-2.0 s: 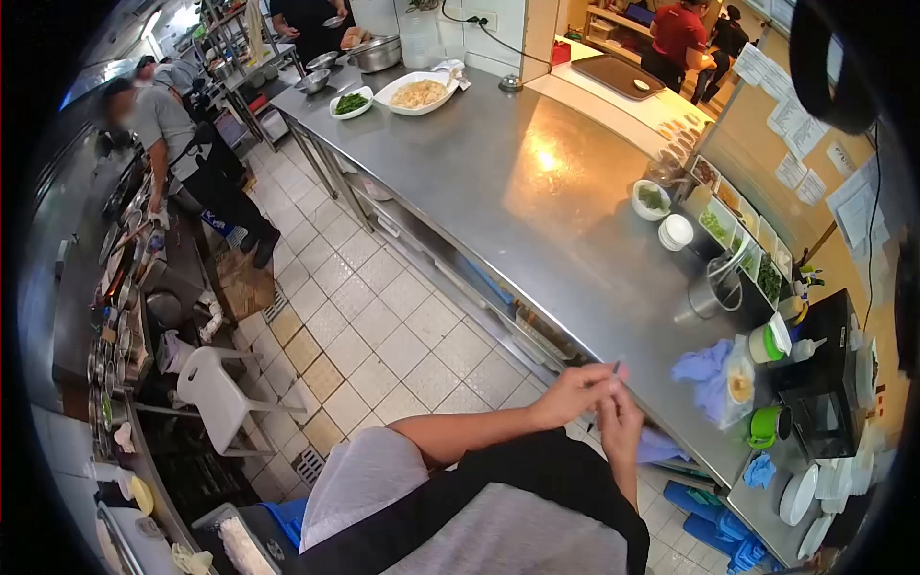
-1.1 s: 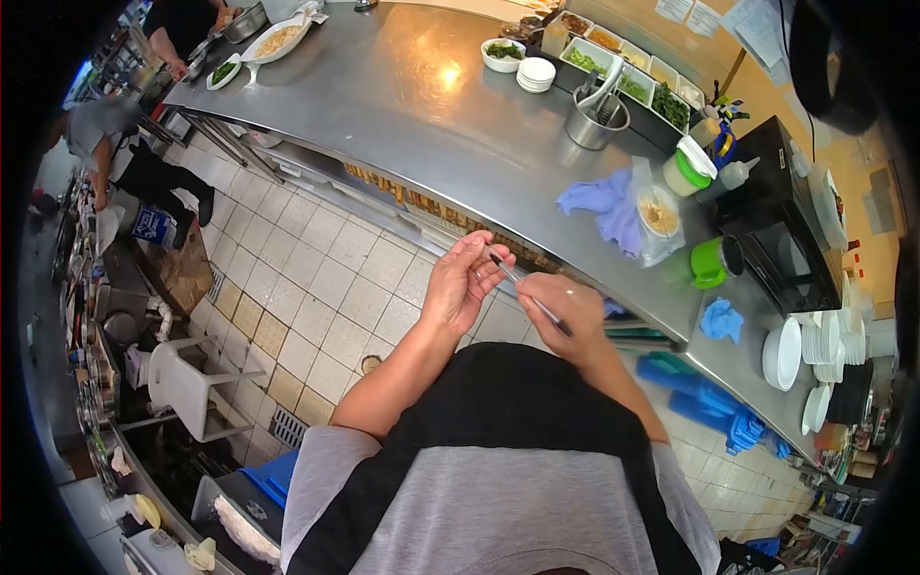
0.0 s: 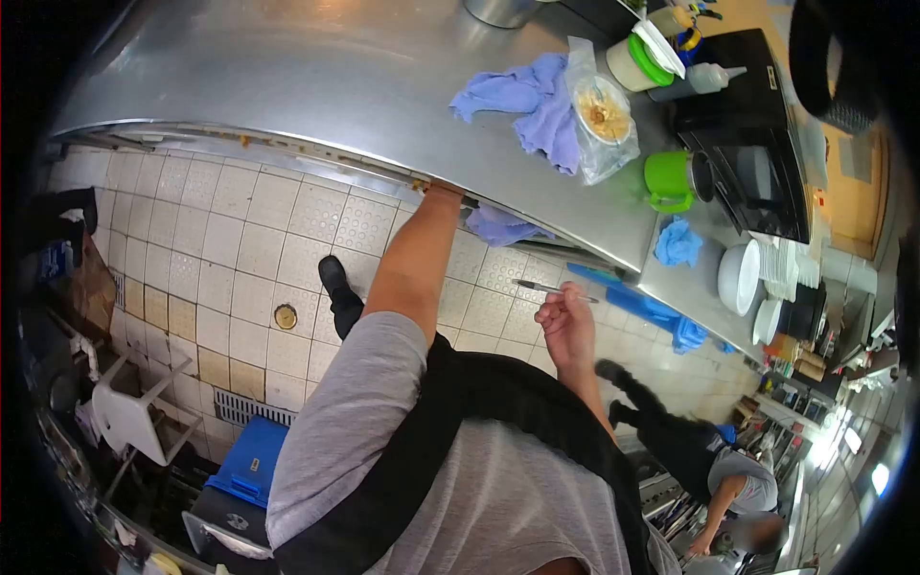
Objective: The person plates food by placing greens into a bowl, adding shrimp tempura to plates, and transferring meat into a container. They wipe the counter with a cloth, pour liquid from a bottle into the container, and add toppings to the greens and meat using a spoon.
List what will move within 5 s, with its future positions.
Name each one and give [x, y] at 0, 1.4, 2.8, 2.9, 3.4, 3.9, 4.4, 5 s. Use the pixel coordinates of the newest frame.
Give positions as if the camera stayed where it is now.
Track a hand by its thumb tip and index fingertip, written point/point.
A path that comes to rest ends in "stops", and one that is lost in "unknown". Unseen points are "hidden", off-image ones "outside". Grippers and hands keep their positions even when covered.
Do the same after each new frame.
lavender wiping cloth: [529, 105] [529, 105] [529, 105] [529, 105] [529, 105] [529, 105] [529, 105] [476, 54]
left hand: [454, 157]/[458, 157] [438, 240]/[442, 233] [196, 311]/[194, 286] [170, 263]/[175, 245] unknown
right hand: [573, 291]/[564, 287] [389, 187]/[386, 169] [251, 98]/[251, 63] [230, 85]/[230, 54] [158, 63]/[152, 51] [160, 47]/[160, 28] [236, 41]/[239, 31] [405, 38]/[418, 36]

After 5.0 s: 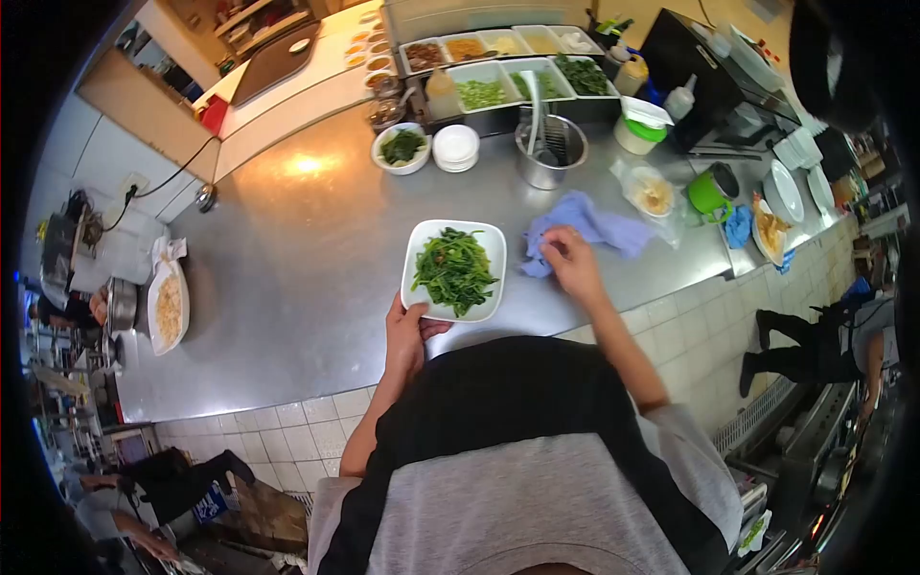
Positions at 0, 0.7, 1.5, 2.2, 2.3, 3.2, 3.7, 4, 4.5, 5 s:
square white dish of cooked greens: [454, 269] [520, 257] [506, 226] [510, 239] stops
lavender wiping cloth: [582, 230] [607, 225] [587, 227] stops
steel utensil canister: [551, 152] [551, 152] [551, 152] [551, 152] [551, 152] [550, 150] [589, 134] [599, 132] stops
metal tongs: hidden hidden hidden hidden hidden hidden hidden [597, 108] [604, 109] [586, 174]
left hand: [421, 304]/[421, 286] [474, 268]/[481, 248] [461, 258]/[462, 257] [459, 240]/[463, 227] [460, 238]/[464, 226] [460, 243]/[456, 230] stops
right hand: [541, 249]/[545, 241] [533, 204]/[535, 196] [567, 232]/[568, 229] [593, 206]/[592, 198] [592, 198]/[591, 192] [570, 116]/[579, 105] [623, 113]/[624, 112] [605, 87]/[612, 81] [620, 93]/[623, 90] [620, 186]/[610, 169]

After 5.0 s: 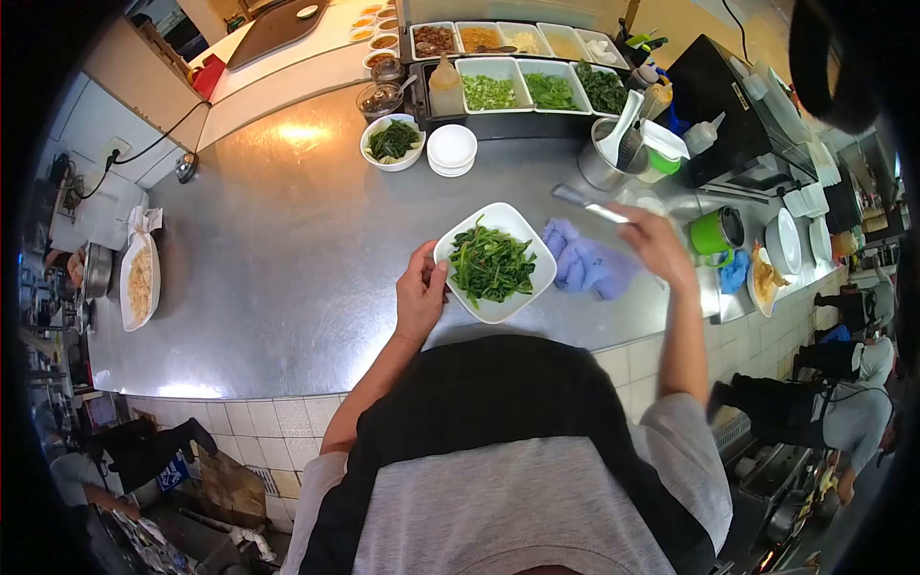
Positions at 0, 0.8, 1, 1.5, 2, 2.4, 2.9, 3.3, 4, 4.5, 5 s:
metal tongs: [592, 206] [537, 246] [537, 247] [524, 239] [508, 243] [494, 238] [530, 260] [555, 263] [559, 244] [562, 257] [538, 302]
right hand: [626, 226]/[619, 204] [575, 248]/[562, 234] [576, 253]/[562, 236] [569, 243]/[552, 227] [547, 238]/[535, 230] [528, 232]/[517, 221] [568, 259]/[552, 244] [585, 272]/[573, 253] [597, 257]/[586, 237] [602, 268]/[589, 251] [562, 308]/[552, 293]

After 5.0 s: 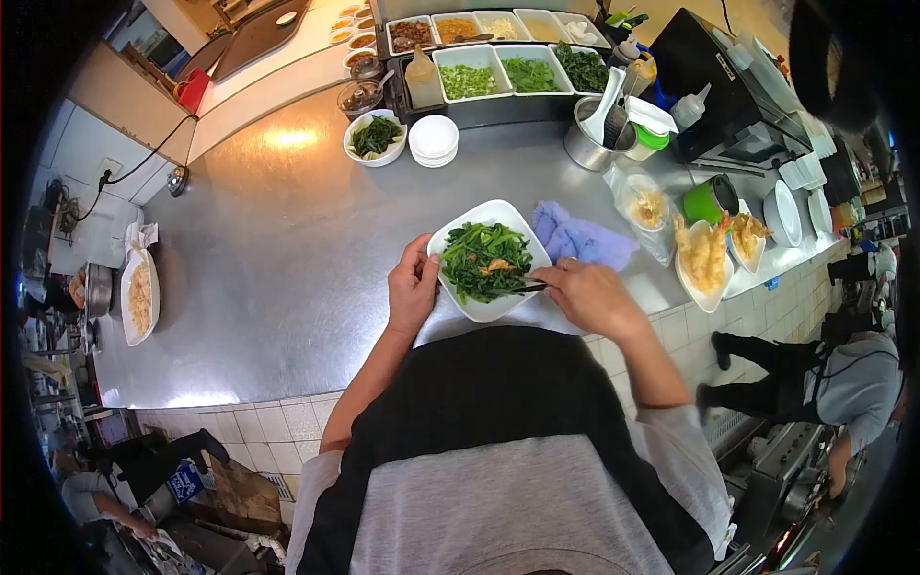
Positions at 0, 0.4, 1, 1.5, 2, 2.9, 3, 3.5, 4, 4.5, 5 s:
square white dish of cooked greens: [489, 260] [489, 265] [490, 266] [489, 266] [485, 267] [448, 264] [422, 259] [330, 216] [314, 211] stops
lavender wiping cloth: [579, 237] [579, 237] [579, 237] [579, 237] [579, 237] [579, 237] [579, 237] [579, 237] [579, 237] [579, 237] [517, 255]
metal tongs: [529, 286] [540, 274] [530, 260] [510, 285] [484, 258] [625, 121] [625, 121] [625, 121] hidden hidden hidden
white plate of three shrimp tempura: [703, 263] [703, 263] [703, 263] [703, 263] [703, 263] [703, 263] [703, 263] [696, 273] [578, 307] [425, 287] [431, 296]
left hand: [436, 258]/[433, 238] [438, 259]/[436, 241] [438, 259]/[436, 241] [437, 259]/[435, 241] [437, 260]/[435, 242] [399, 263]/[396, 244] [376, 267]/[371, 249] [313, 263]/[313, 253] [461, 329]/[471, 314] [393, 318]/[395, 294] [396, 326]/[392, 289]
right hand: [554, 291]/[542, 276] [587, 285]/[572, 265] [577, 265]/[560, 247] [539, 303]/[515, 281] [531, 275]/[516, 253] [693, 202]/[692, 195] [744, 249]/[742, 246] [718, 290]/[718, 278] [628, 321]/[630, 291] [494, 307]/[493, 284] [502, 282]/[500, 260]

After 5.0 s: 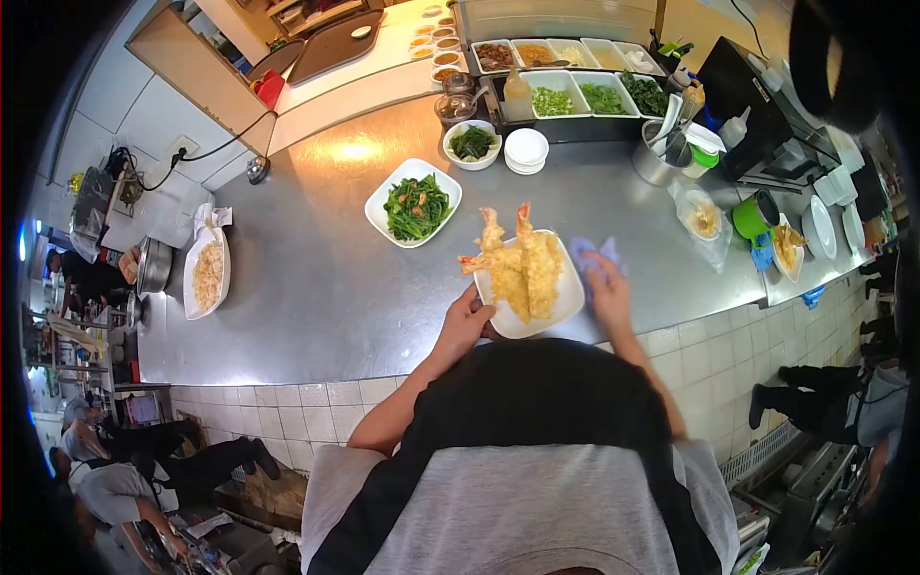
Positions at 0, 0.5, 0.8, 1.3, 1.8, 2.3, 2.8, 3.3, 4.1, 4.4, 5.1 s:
square white dish of cooked greens: [414, 203] [414, 203] [414, 203] [414, 203] [412, 230] [404, 330] [407, 328] [406, 328] [415, 331] [401, 313] [404, 308]
lavender wiping cloth: [595, 256] [543, 328] [636, 278] [624, 267] [538, 312] [448, 292] [458, 282] [450, 263] [475, 282] [477, 261] [473, 282]
white plate of three shrimp tempura: [528, 282] [555, 260] [544, 274] [544, 229] stops
left hand: [493, 308]/[489, 277] [516, 287]/[514, 253] [503, 291]/[508, 263] [487, 261]/[476, 244] [390, 271]/[389, 253] [373, 372]/[369, 344] [379, 372]/[371, 344] [375, 370]/[367, 341] [371, 355]/[375, 325] [378, 348]/[369, 331] [359, 303]/[358, 291]
right hand: [587, 275]/[584, 257] [581, 281]/[555, 274] [663, 266]/[648, 247] [627, 281]/[629, 269] [514, 330]/[506, 319] [421, 282]/[422, 278] [403, 286]/[403, 285] [402, 257]/[398, 251] [396, 298]/[395, 294] [443, 247]/[444, 246] [384, 282]/[383, 279]

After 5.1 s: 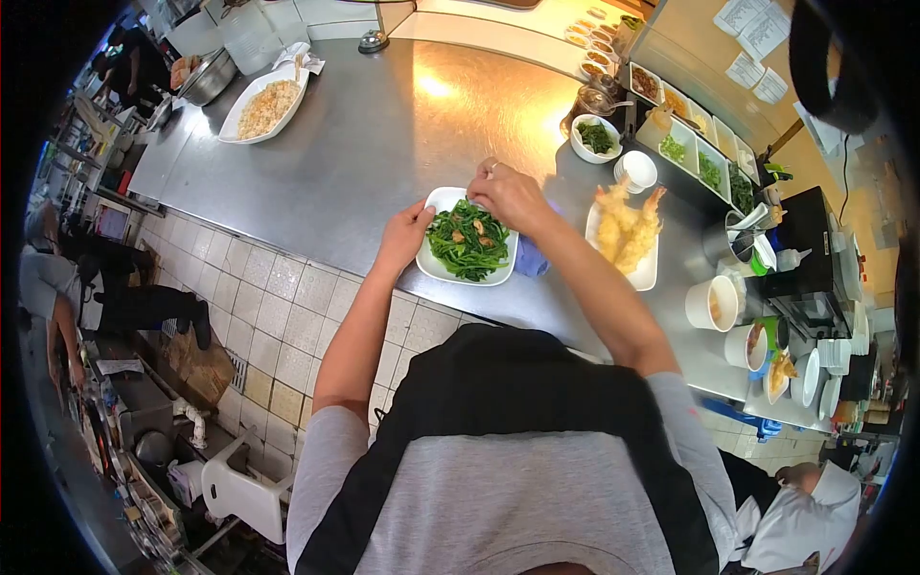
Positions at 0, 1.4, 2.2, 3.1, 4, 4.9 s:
square white dish of cooked greens: [467, 237] [427, 183] [409, 145] stops
lavender wiping cloth: [532, 252] [526, 265] [667, 301] stops
white plate of three shrimp tempura: [624, 240] [624, 240] [624, 240] [619, 247] [538, 194] [487, 154]
white plate of shrimp tempura: [778, 375] [778, 375] [778, 375] [762, 380] [732, 357] [573, 257]
left hand: [433, 207]/[433, 197] [417, 218]/[415, 209] [604, 288]/[600, 280] [592, 275]/[585, 252] [496, 211]/[499, 193] [448, 178]/[447, 155]
right hand: [478, 200]/[477, 198] [570, 252]/[569, 247] [777, 379]/[784, 373] [770, 410]/[768, 401] [751, 401]/[747, 382] [610, 295]/[610, 276]

